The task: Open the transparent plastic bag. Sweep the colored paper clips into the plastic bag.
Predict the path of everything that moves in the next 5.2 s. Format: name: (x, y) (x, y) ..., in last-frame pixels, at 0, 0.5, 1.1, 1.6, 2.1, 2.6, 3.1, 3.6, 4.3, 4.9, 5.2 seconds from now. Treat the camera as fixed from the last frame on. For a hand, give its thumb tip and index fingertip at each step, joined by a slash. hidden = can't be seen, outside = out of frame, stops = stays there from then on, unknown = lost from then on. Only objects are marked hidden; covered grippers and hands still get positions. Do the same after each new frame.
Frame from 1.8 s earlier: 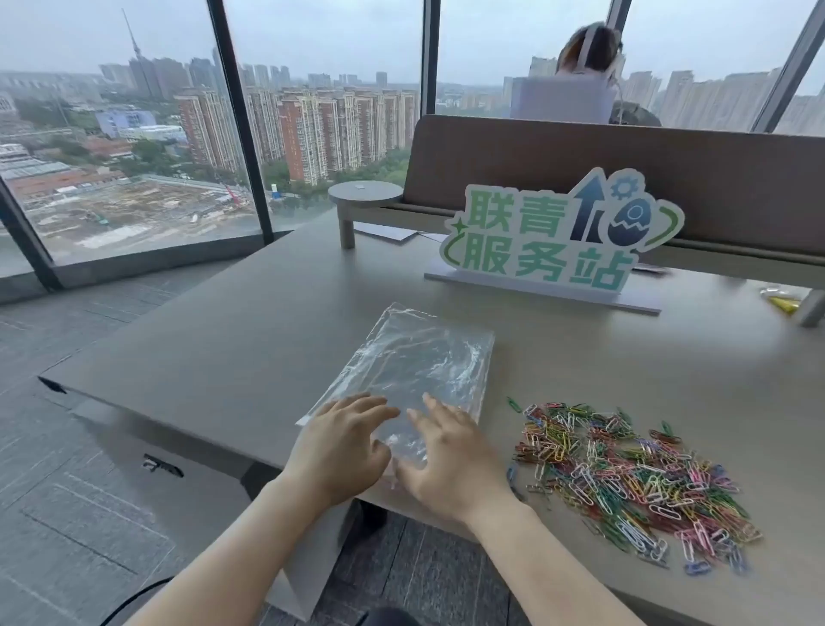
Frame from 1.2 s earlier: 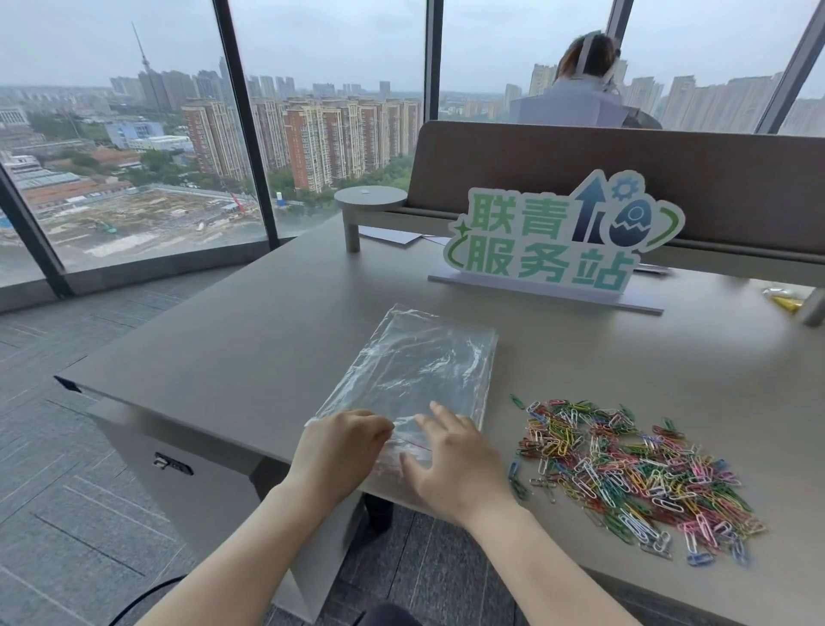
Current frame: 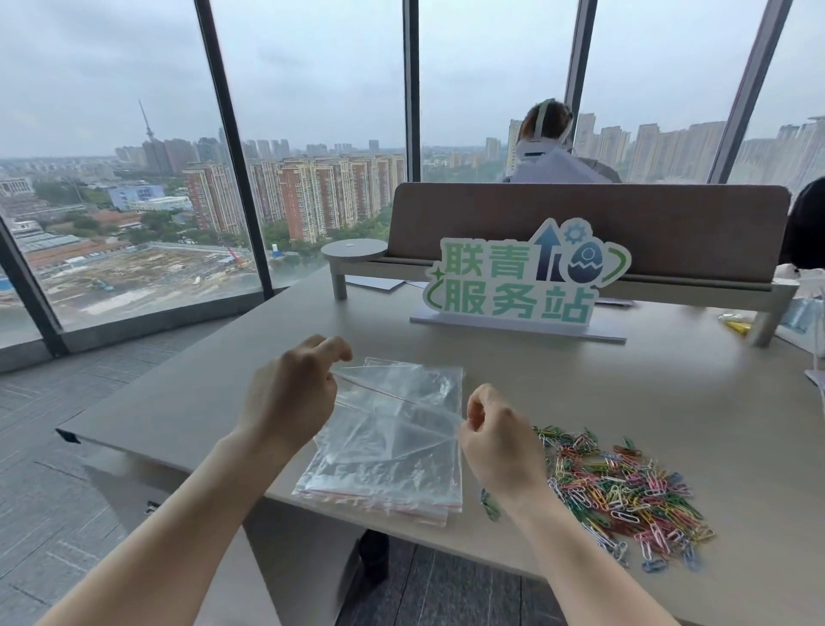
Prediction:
transparent plastic zip bag: (389, 416) (368, 467) outside outside outside outside outside outside outside outside outside
pile of colored paper clips: (616, 490) (616, 490) (616, 490) (616, 490) (616, 490) (616, 490) (616, 490) (588, 492) (590, 492) stops
left hand: (319, 371)/(348, 353) (346, 379)/(362, 388) (367, 473)/(412, 462) (397, 561)/(428, 552) (418, 610)/(440, 615) (485, 623)/(498, 623) (522, 616)/(527, 611) (524, 618)/(529, 601) (519, 617)/(519, 588) (510, 609)/(509, 582) (498, 604)/(496, 578)
right hand: (474, 425)/(470, 425) (466, 413)/(466, 422) (460, 482)/(443, 485) (476, 550)/(453, 549) (496, 544)/(481, 549) (587, 520)/(551, 505) (605, 535)/(580, 488) (622, 544)/(592, 486) (552, 551)/(551, 499) (566, 566)/(560, 510) (548, 579)/(542, 522)

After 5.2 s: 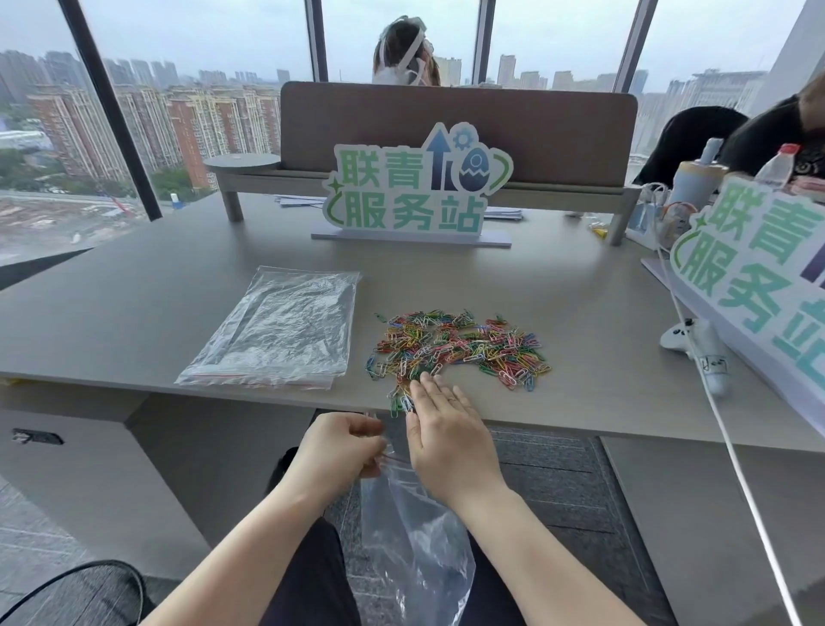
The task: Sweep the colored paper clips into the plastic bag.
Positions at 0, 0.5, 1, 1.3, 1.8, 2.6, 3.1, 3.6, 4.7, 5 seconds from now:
transparent plastic zip bag: (416, 542) (401, 531) (395, 522) (398, 524) (392, 523) (378, 524) (376, 529) (369, 522) (438, 509) (456, 519)
left hand: (377, 441)/(378, 426) (371, 440)/(372, 422) (366, 456)/(374, 425) (358, 461)/(368, 420) (355, 461)/(362, 416) (345, 453)/(356, 412) (345, 447)/(358, 405) (344, 451)/(353, 406) (409, 457)/(422, 416) (428, 454)/(434, 416)
right hand: (412, 407)/(414, 373) (422, 411)/(409, 376) (398, 380)/(396, 351) (387, 398)/(386, 363) (395, 386)/(388, 352) (359, 387)/(360, 363) (364, 407)/(358, 385) (376, 410)/(355, 377) (497, 369)/(514, 341) (492, 377)/(501, 349)

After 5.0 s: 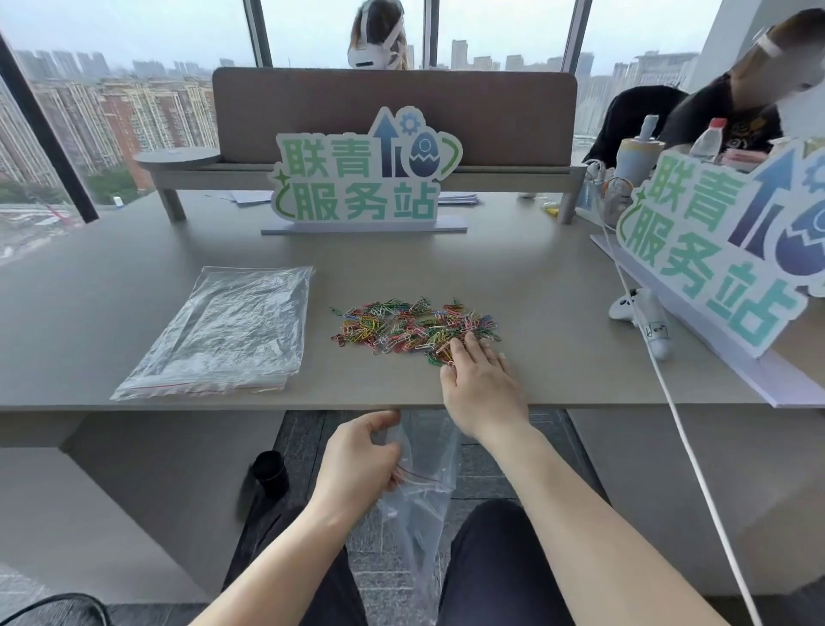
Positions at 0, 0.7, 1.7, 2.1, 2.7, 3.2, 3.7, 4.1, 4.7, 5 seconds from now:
transparent plastic zip bag: (420, 506) (402, 507) (379, 511) (372, 507) (363, 512) (353, 519) (350, 503) (348, 504) (343, 505) (339, 512)
left hand: (389, 445)/(393, 406) (371, 451)/(381, 410) (351, 445)/(355, 409) (346, 445)/(349, 407) (328, 444)/(335, 407) (315, 442)/(324, 409) (299, 461)/(322, 416) (301, 461)/(314, 414) (301, 457)/(313, 409) (298, 458)/(310, 408)
right hand: (449, 361)/(457, 332) (441, 378)/(438, 344) (396, 395)/(394, 355) (397, 374)/(397, 341) (369, 384)/(371, 350) (345, 409)/(346, 374) (386, 357)/(393, 329) (359, 382)/(363, 352) (343, 389)/(345, 356) (330, 407)/(324, 375)

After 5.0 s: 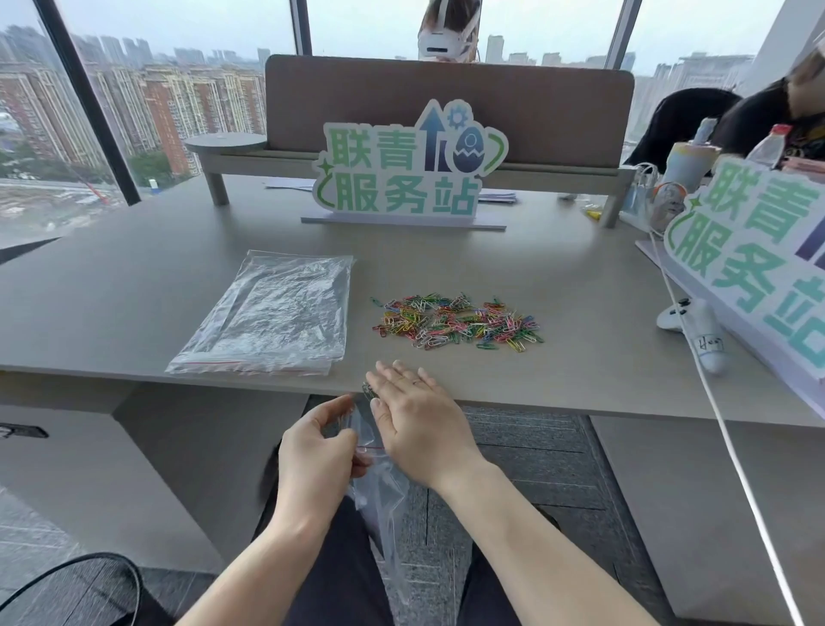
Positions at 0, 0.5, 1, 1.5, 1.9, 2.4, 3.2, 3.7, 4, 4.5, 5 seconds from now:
transparent plastic zip bag: (380, 499) (387, 488) (407, 488) (426, 493) (426, 491) (423, 498) (392, 510) (403, 493) (396, 495) (390, 494) (382, 501)
left hand: (342, 443)/(355, 395) (341, 448)/(360, 405) (372, 436)/(391, 402) (389, 434)/(407, 402) (386, 437)/(405, 402) (388, 437)/(405, 400) (364, 434)/(383, 398) (364, 438)/(379, 401) (358, 435)/(375, 399) (353, 434)/(370, 401) (345, 433)/(358, 395)
right hand: (376, 396)/(368, 364) (436, 361)/(425, 337) (487, 336)/(503, 310) (460, 348)/(474, 321) (469, 351)/(472, 322) (441, 374)/(447, 340) (404, 411)/(402, 369) (424, 359)/(422, 327) (402, 373)/(401, 340) (398, 376)/(401, 339) (376, 394)/(378, 360)

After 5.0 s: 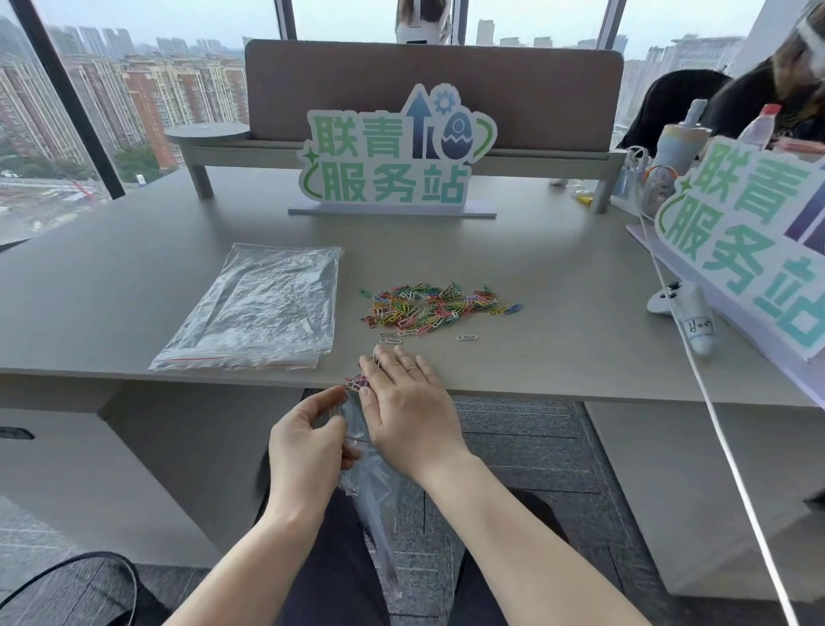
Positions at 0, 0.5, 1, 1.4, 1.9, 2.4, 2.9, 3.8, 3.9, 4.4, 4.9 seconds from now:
transparent plastic zip bag: (373, 493) (371, 501) (382, 481) (394, 483) (406, 481) (410, 482) (403, 489) (394, 493) (392, 495) (376, 506) (388, 480)
pile of colored paper clips: (429, 308) (429, 310) (430, 309) (424, 310) (418, 309) (415, 315) (412, 316) (412, 313) (412, 314) (413, 314) (407, 311)
left hand: (334, 426)/(347, 388) (337, 427)/(345, 387) (343, 426)/(355, 388) (360, 423)/(373, 389) (372, 423)/(388, 388) (374, 428)/(390, 391) (369, 433)/(383, 389) (360, 436)/(382, 390) (360, 436)/(381, 390) (357, 428)/(367, 390) (347, 439)/(360, 392)
right hand: (364, 386)/(366, 352) (360, 406)/(347, 386) (437, 349)/(437, 316) (466, 315)/(485, 288) (442, 325)/(453, 299) (441, 338)/(447, 310) (406, 365)/(418, 330) (382, 370)/(393, 336) (380, 375)/(389, 340) (375, 395)/(378, 360) (412, 334)/(414, 307)

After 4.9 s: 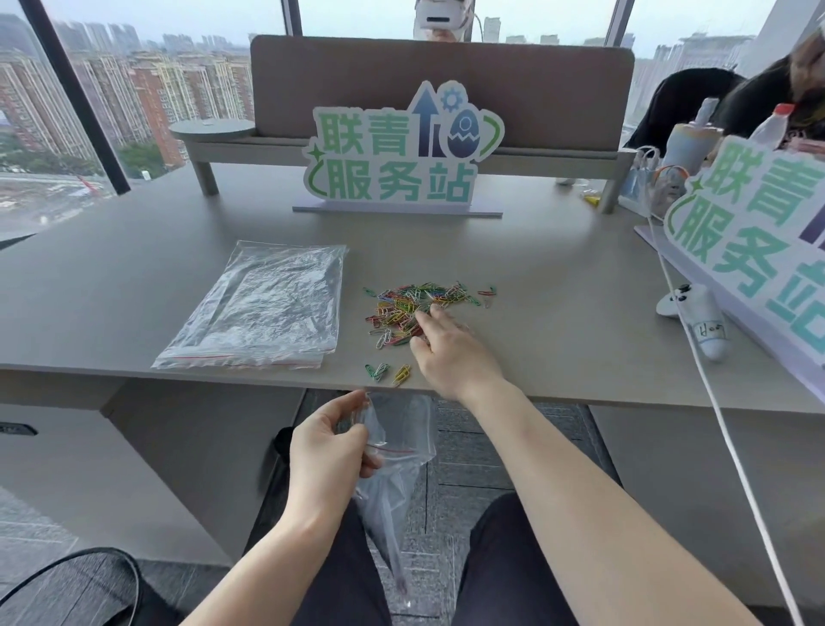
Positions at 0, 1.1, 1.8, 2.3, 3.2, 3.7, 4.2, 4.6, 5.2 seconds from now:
transparent plastic zip bag: (392, 483) (381, 490) (372, 505) (381, 482) (376, 480) (374, 486) (376, 487) (373, 494) (377, 482)
left hand: (350, 441)/(364, 392) (341, 433)/(356, 389) (339, 433)/(349, 391) stops
right hand: (417, 335)/(419, 307) (369, 367)/(372, 333) (368, 403)/(359, 374) (410, 338)/(413, 306) (358, 341)/(363, 309) (353, 360)/(357, 331) (391, 373)/(389, 336) (378, 393)/(375, 358) (362, 348)/(350, 325)

